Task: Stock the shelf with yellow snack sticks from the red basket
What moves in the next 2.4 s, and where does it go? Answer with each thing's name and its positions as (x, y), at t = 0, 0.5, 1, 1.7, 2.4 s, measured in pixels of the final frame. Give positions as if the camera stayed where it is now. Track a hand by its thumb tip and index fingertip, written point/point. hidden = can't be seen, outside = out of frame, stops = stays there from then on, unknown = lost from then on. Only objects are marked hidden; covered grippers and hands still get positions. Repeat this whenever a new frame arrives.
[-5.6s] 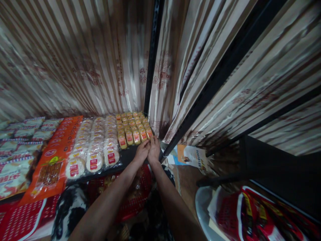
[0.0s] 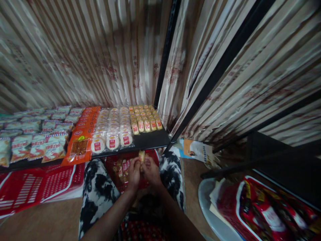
yellow snack stick packet: (142, 157) (143, 151) (141, 140) (138, 134) (137, 133)
right hand: (142, 162)/(143, 159) (147, 155)/(144, 150) (145, 143)/(142, 138) (141, 135)/(139, 132) (141, 136)/(139, 133)

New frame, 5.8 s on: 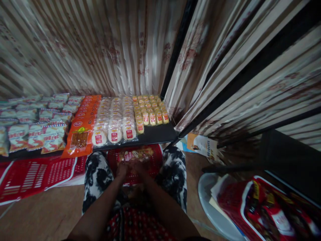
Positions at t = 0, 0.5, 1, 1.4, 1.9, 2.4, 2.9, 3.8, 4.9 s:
yellow snack stick packet: hidden (133, 162) (135, 160) (141, 157) (147, 151) (150, 143) (150, 132) (147, 124) (146, 124)
right hand: (129, 163)/(126, 164) (139, 165)/(134, 160) (138, 166)/(137, 162) (145, 164)/(142, 157) (151, 159)/(148, 153) (154, 149)/(153, 143) (154, 138)/(154, 135) (151, 129)/(150, 128) (150, 129)/(149, 125)

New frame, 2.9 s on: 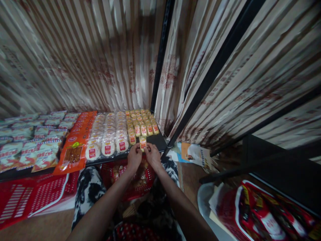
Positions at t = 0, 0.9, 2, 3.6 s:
yellow snack stick packet: (143, 143) (140, 136) stops
left hand: (139, 150)/(142, 144) (140, 148)/(142, 140) (139, 149)/(142, 140) (125, 174)/(129, 172)
right hand: (146, 148)/(145, 146) (142, 140)/(142, 139) (142, 140)/(141, 136) (129, 169)/(126, 171)

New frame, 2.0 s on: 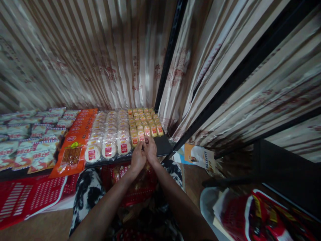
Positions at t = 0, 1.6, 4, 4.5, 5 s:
yellow snack stick packet: hidden hidden hidden (127, 175) (133, 182)
left hand: (142, 153)/(144, 142) (126, 176)/(130, 175) (124, 181)/(126, 177) (127, 187)/(131, 182) (130, 190)/(135, 187)
right hand: (144, 142)/(143, 138) (130, 172)/(127, 173) unknown

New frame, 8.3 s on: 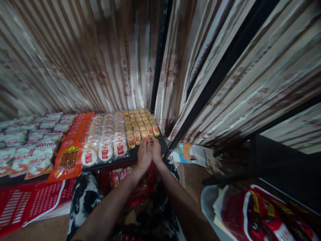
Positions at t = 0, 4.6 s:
left hand: (148, 145)/(147, 138) (126, 185)/(128, 185)
right hand: (149, 142)/(148, 136) (131, 187)/(129, 183)

